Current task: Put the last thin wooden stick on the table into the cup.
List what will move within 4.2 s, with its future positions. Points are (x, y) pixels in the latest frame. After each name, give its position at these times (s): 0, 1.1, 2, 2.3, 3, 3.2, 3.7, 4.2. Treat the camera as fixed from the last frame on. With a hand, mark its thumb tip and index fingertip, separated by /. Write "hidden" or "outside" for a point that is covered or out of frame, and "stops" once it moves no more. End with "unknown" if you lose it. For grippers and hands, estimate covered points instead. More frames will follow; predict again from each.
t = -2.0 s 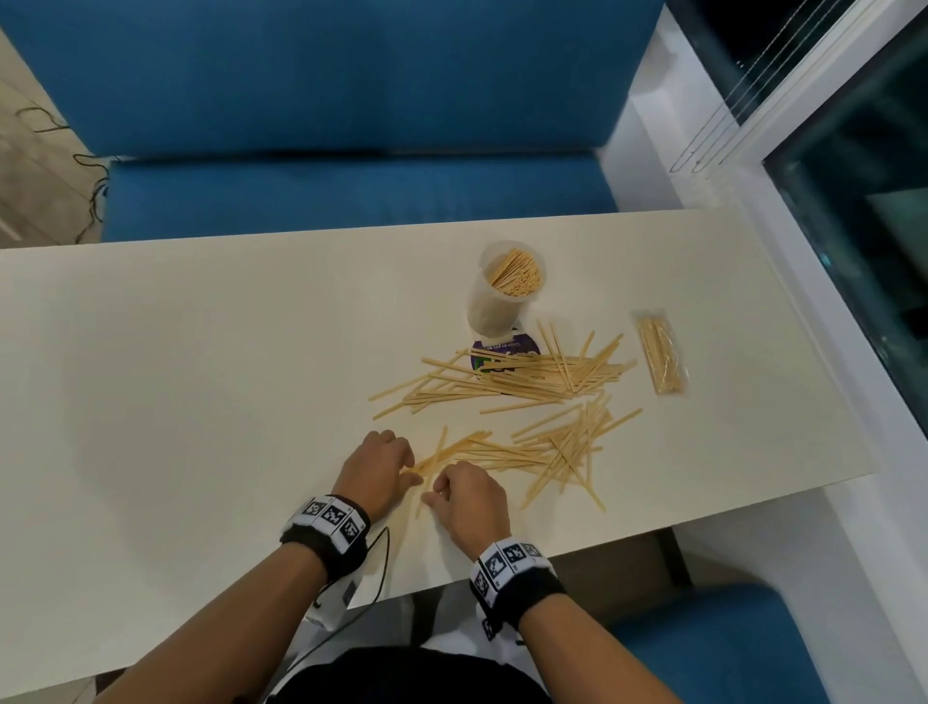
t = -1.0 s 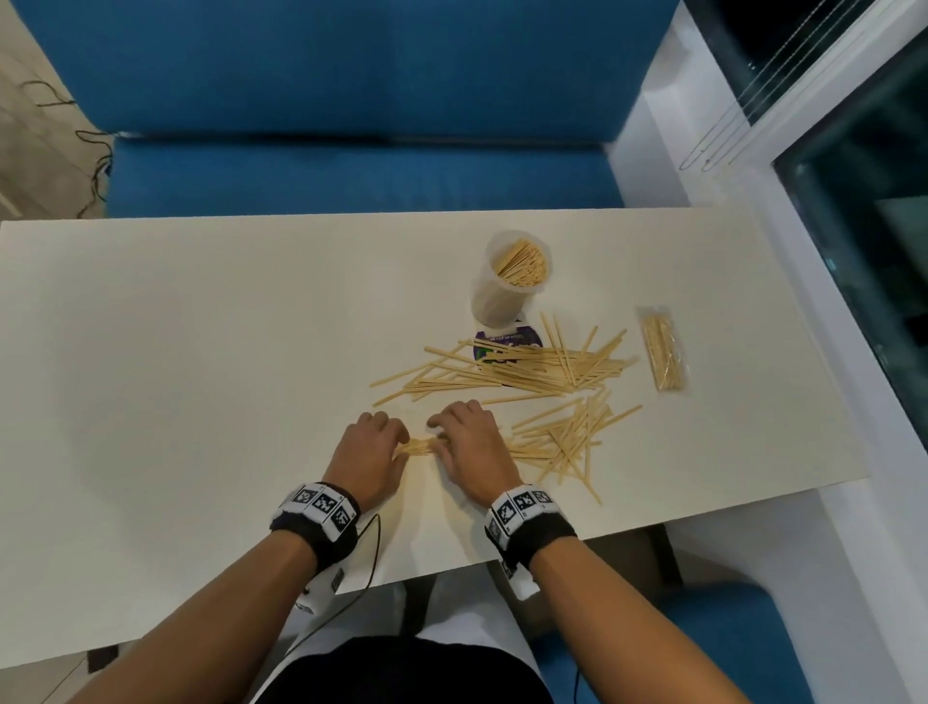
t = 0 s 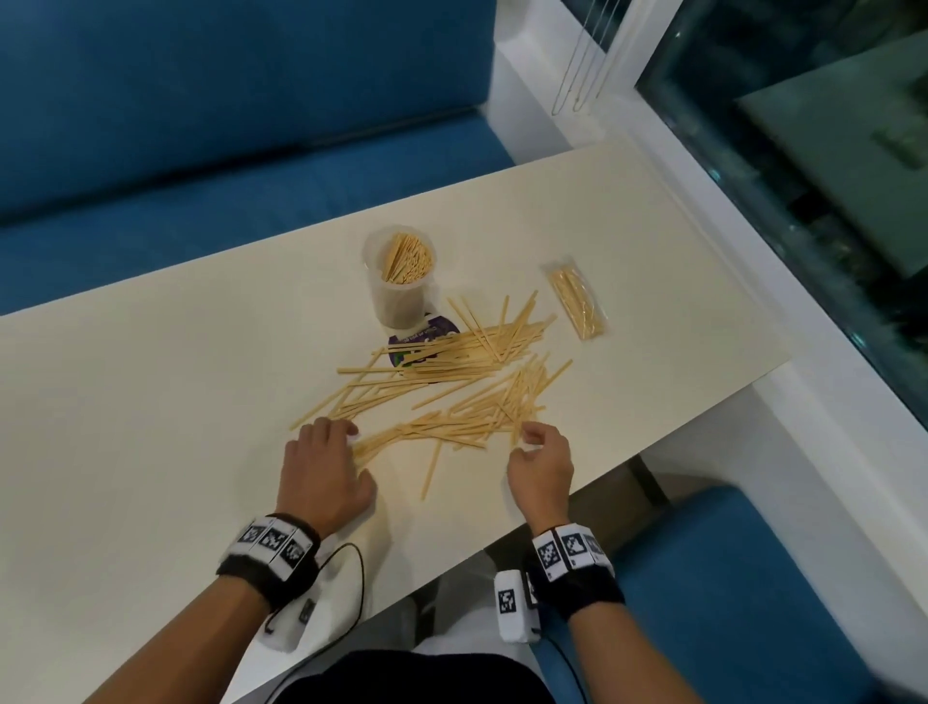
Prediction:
bundle of thin wooden sticks: (452, 421) (454, 417) (476, 400) (472, 404) (478, 394) (475, 392) (476, 383) (478, 376)
left hand: (365, 483)/(353, 444) (378, 473)/(375, 463) (452, 436)/(430, 407) (432, 445)/(418, 410) (448, 419)/(429, 397) (445, 427)/(437, 403) (447, 422)/(446, 411) (451, 404)/(453, 400)
right hand: (524, 454)/(526, 427) (497, 438)/(499, 427) (512, 388)/(513, 366) (542, 417)/(535, 404) (498, 436)/(512, 425) (485, 418)/(498, 398) (471, 414)/(466, 414) (462, 385)/(461, 400)

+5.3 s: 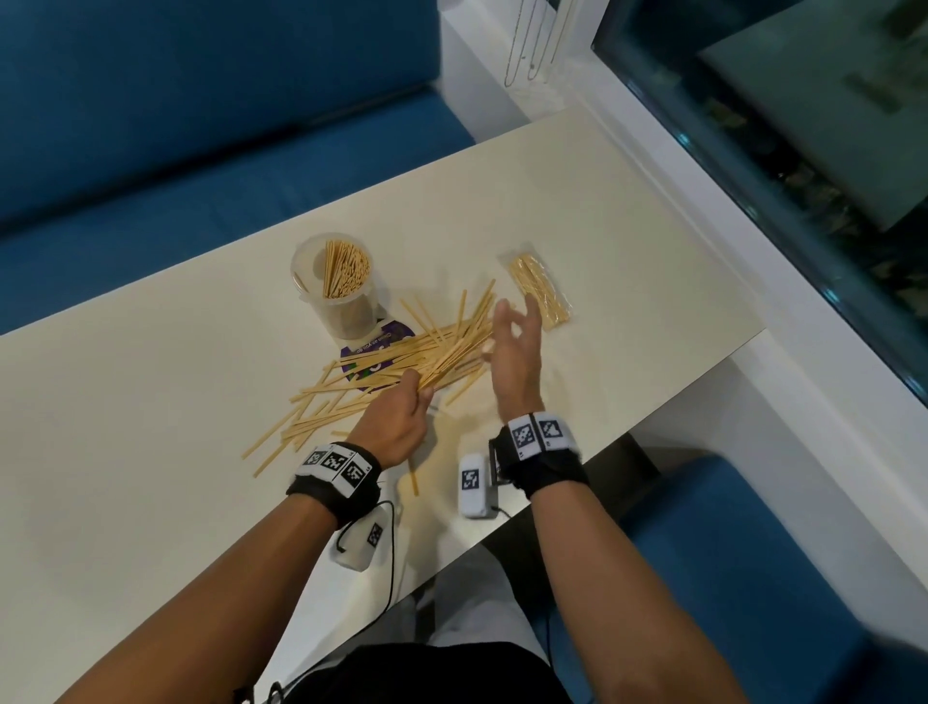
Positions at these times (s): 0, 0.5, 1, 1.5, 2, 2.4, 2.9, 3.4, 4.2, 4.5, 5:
bundle of thin wooden sticks: (447, 360) (445, 366) (407, 334) (373, 328) (385, 330) (390, 332) (380, 338) (387, 372) (311, 253) (329, 241) (318, 275)
single thin wooden stick: hidden hidden (596, 427) (616, 434) stops
left hand: (431, 387)/(422, 398) (443, 386)/(433, 400) (431, 350)/(426, 372) (404, 333)/(397, 373) (402, 332)/(415, 364) (423, 315)/(418, 349) (405, 313)/(405, 351) (406, 377)/(392, 399) (348, 269)/(331, 270) (329, 308)/(283, 265) (321, 298)/(291, 265)
right hand: (499, 300)/(524, 293) (465, 321)/(449, 331) (511, 335)/(493, 345) (427, 379)/(390, 397) (400, 394)/(388, 398) (420, 366)/(392, 383) (424, 345)/(377, 363) (370, 311)/(360, 305) (332, 217)/(320, 214) (352, 209)/(352, 202) (312, 243)/(315, 238)

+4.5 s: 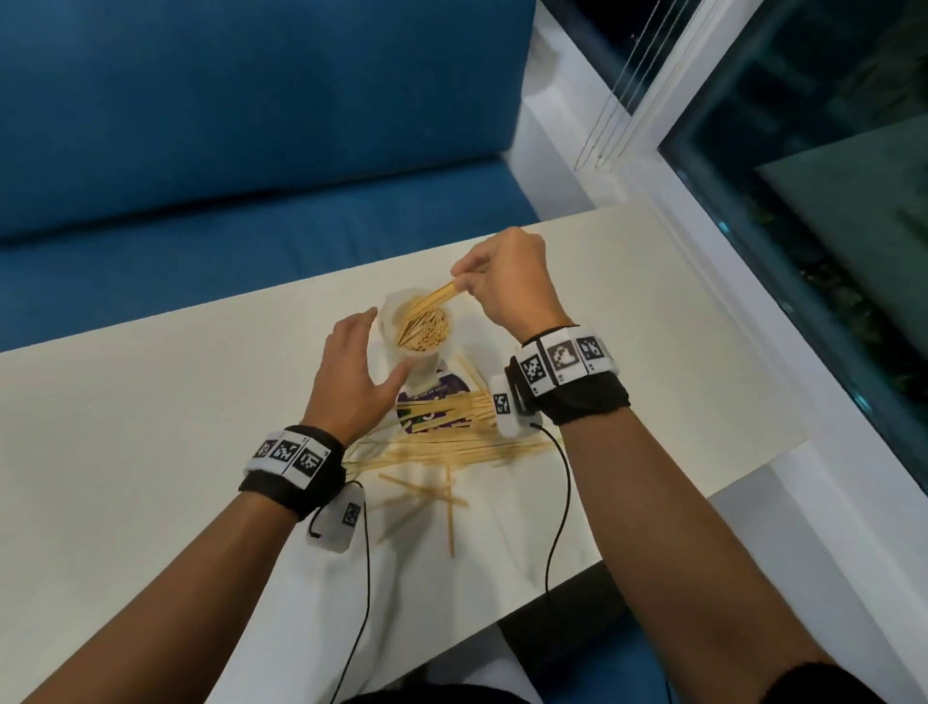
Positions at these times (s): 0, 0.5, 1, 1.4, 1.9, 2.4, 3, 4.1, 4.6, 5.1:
bundle of thin wooden sticks: (429, 302) (407, 328) hidden hidden hidden hidden hidden hidden hidden hidden
single thin wooden stick: (665, 528) (665, 528) (665, 528) (665, 528) (665, 528) (653, 511) (587, 505) hidden hidden hidden
left hand: (414, 361)/(378, 314) (407, 350)/(382, 314) (392, 352)/(384, 313) (392, 372)/(379, 365) (519, 483)/(514, 488) (501, 494)/(494, 498) (454, 498)/(450, 502) (433, 504)/(417, 483) (416, 486)/(411, 482) (408, 486)/(413, 482)
right hand: (456, 278)/(457, 271) (410, 299)/(410, 293) (386, 344)/(402, 306) (480, 338)/(473, 321) (609, 504)/(599, 490) (606, 509)/(603, 512) (579, 493)/(571, 478) (468, 494)/(458, 475) (475, 475)/(472, 459) (478, 461)/(475, 428)

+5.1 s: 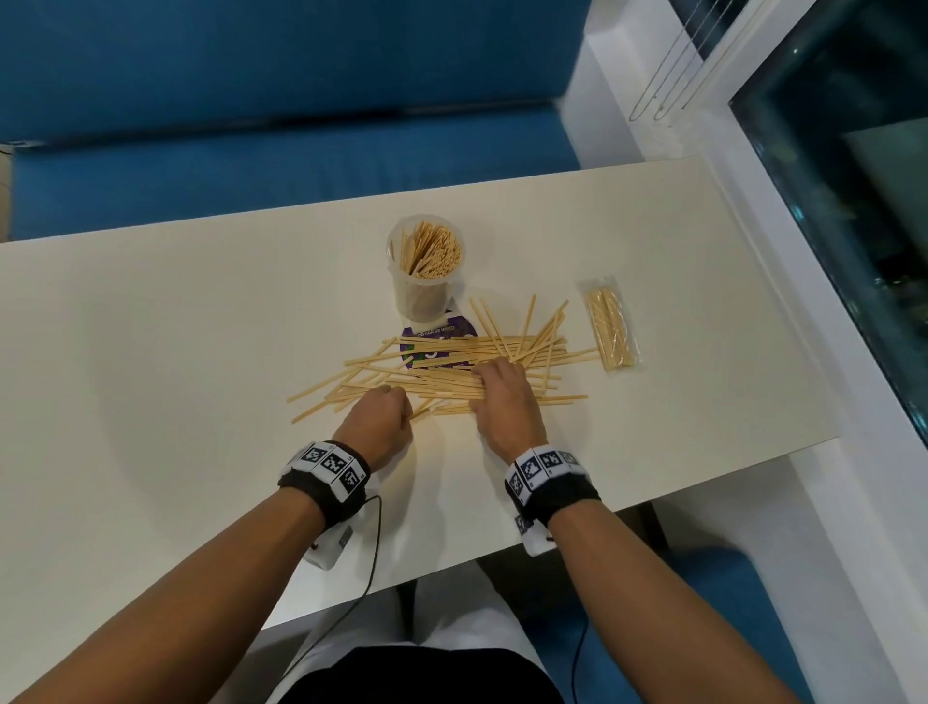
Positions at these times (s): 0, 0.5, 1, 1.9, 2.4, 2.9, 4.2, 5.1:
bundle of thin wooden sticks: (439, 386) (438, 390) (446, 386) (391, 358) (378, 361) (382, 364) (390, 347) (390, 334)
left hand: (400, 418)/(406, 416) (399, 411)/(406, 411) (386, 432)/(400, 418) (398, 337)/(402, 354) (379, 349)/(392, 367) (390, 351)/(391, 376) (409, 351)/(389, 388) (400, 338)/(381, 358)
right hand: (474, 405)/(476, 371) (472, 393)/(466, 380) (490, 382)/(482, 383) (396, 373)/(384, 376) (424, 380)/(418, 372) (403, 362)/(394, 353) (407, 257)/(406, 225) (392, 324)/(376, 325)

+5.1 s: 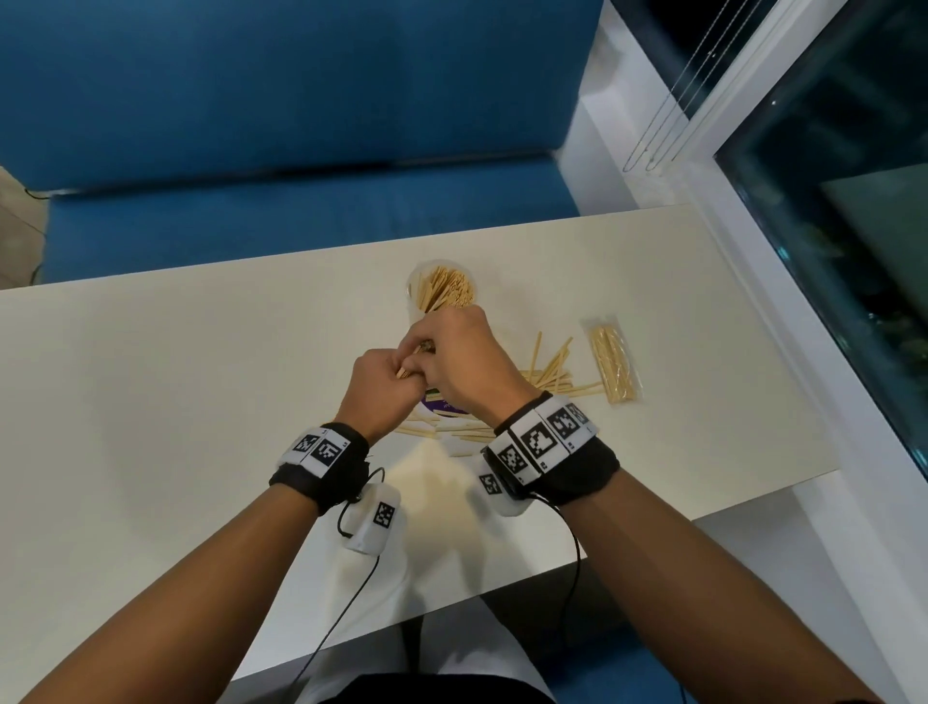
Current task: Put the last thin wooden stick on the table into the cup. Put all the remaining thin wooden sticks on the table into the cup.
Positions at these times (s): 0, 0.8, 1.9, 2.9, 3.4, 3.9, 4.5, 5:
bundle of thin wooden sticks: (406, 369) (439, 284) (420, 280) (434, 275) (431, 284) hidden hidden hidden
bundle of thin wooden sticks: (548, 377) (548, 377) (548, 377) (548, 377) (548, 377) (548, 377) (548, 377) (593, 345)
left hand: (420, 373)/(404, 391) (442, 311)/(412, 270) (427, 314)/(413, 270) (425, 312)/(411, 269) (440, 314)/(413, 266) (415, 397)/(423, 397) (472, 416)/(479, 417) (462, 419)/(468, 418)
right hand: (414, 360)/(400, 361) (463, 261)/(457, 263) (419, 294)/(429, 266) (421, 298)/(429, 291) (441, 298)/(445, 280) (543, 410)/(530, 403) (549, 421)/(543, 410) (532, 387)/(514, 382)

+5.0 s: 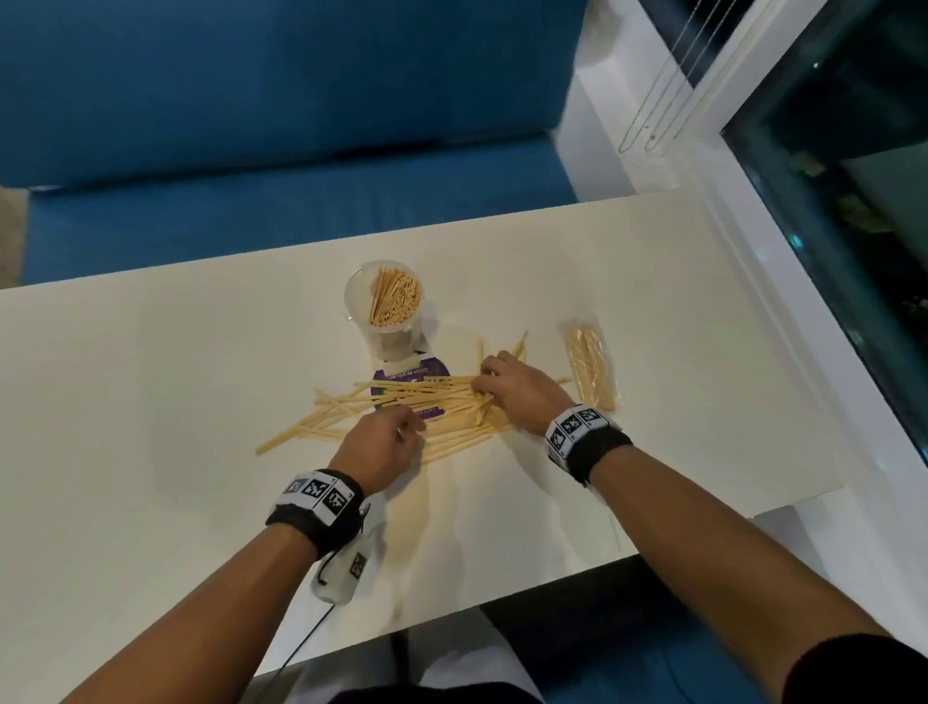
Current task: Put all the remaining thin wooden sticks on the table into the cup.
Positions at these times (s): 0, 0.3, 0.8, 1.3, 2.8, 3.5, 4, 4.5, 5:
bundle of thin wooden sticks: (471, 393) (459, 395) (444, 396) (456, 402) (524, 299) (397, 322) (341, 372) (348, 386) (367, 397)
left hand: (414, 434)/(422, 431) (405, 438)/(413, 432) (414, 447)/(408, 433) (406, 429)/(397, 428) (419, 372)/(431, 371) (417, 354)/(446, 358) (399, 389)/(407, 392) (397, 382)/(416, 399) (392, 390)/(390, 425)
right hand: (496, 397)/(477, 391) (476, 398)/(474, 395) (471, 396)/(454, 384) (495, 401)/(467, 392) (499, 268)/(518, 308) (432, 252)/(425, 327) (371, 302)/(383, 305) (349, 335)/(356, 382) (358, 348)/(360, 380)

